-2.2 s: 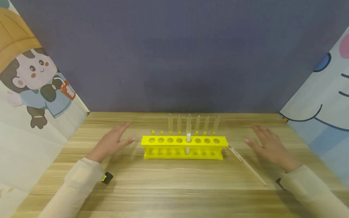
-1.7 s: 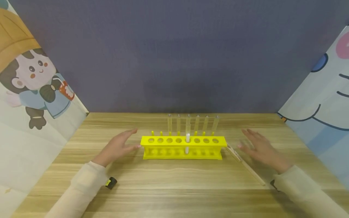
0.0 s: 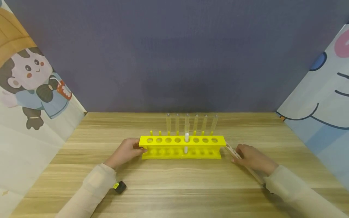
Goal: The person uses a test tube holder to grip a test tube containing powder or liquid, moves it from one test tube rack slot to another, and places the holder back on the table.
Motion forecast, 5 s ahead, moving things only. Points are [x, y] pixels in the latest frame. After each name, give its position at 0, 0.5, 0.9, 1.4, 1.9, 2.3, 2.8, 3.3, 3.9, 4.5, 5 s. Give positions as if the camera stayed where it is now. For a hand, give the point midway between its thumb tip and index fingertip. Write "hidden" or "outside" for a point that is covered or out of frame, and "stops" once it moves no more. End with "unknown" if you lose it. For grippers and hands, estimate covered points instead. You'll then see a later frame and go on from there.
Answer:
wooden test tube holder: [242, 161] [242, 160] [241, 159] [242, 159] [242, 158] [243, 155] [247, 144] [247, 141] [243, 139] [236, 137] [228, 135]
right hand: [237, 160] [237, 160] [238, 160] [239, 160] [240, 160] [241, 156] [245, 146] [245, 142] [240, 141] [233, 139] [227, 137]

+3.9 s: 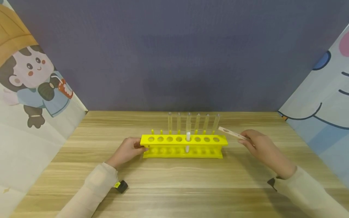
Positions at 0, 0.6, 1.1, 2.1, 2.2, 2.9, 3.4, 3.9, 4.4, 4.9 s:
wooden test tube holder: [245, 139] [238, 137] [230, 134] [218, 126] [216, 125] [211, 124] [209, 125] [208, 129] [207, 133] [206, 137]
right hand: [242, 141] [235, 139] [229, 136] [215, 129] [213, 127] [208, 126] [206, 128] [205, 132] [205, 137] [205, 140]

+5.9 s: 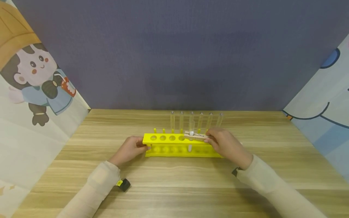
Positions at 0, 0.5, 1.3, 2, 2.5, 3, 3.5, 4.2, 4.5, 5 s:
wooden test tube holder: [209, 137] [209, 138] [213, 132] [216, 125] [215, 120] [208, 123] [207, 125] [203, 130] [202, 133] [201, 137]
test tube with white contents: [191, 134] [192, 134] [194, 130] [195, 122] [194, 117] [187, 120] [185, 124] [182, 129] [182, 130] [181, 134]
right hand: [207, 142] [207, 142] [210, 136] [212, 126] [211, 122] [204, 125] [203, 127] [198, 133] [198, 136] [197, 139]

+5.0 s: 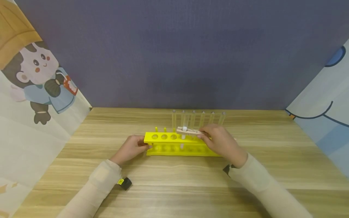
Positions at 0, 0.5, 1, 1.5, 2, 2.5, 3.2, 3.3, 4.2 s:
wooden test tube holder: [203, 134] [207, 122] [206, 123] [208, 121] [207, 121] [208, 121] [208, 121] [208, 120] [209, 117]
test tube with white contents: [184, 131] [189, 121] stops
left hand: [154, 146] [161, 137] stops
right hand: [200, 136] [203, 125] [203, 126] [204, 124] [204, 124] [204, 125] [205, 124] [205, 123] [206, 119]

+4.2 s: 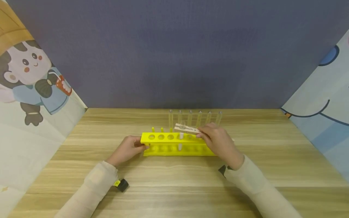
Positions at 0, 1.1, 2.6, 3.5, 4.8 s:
wooden test tube holder: [201, 132] [201, 130] [204, 125] [203, 120] [218, 108]
left hand: [151, 146] [150, 147] [153, 145] [153, 143] [158, 138]
right hand: [198, 134] [198, 132] [202, 127] [202, 123] [216, 109]

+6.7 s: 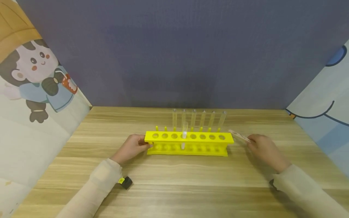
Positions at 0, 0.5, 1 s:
wooden test tube holder: [250, 142] [248, 149] [247, 152]
right hand: [251, 142] [248, 151] [247, 153]

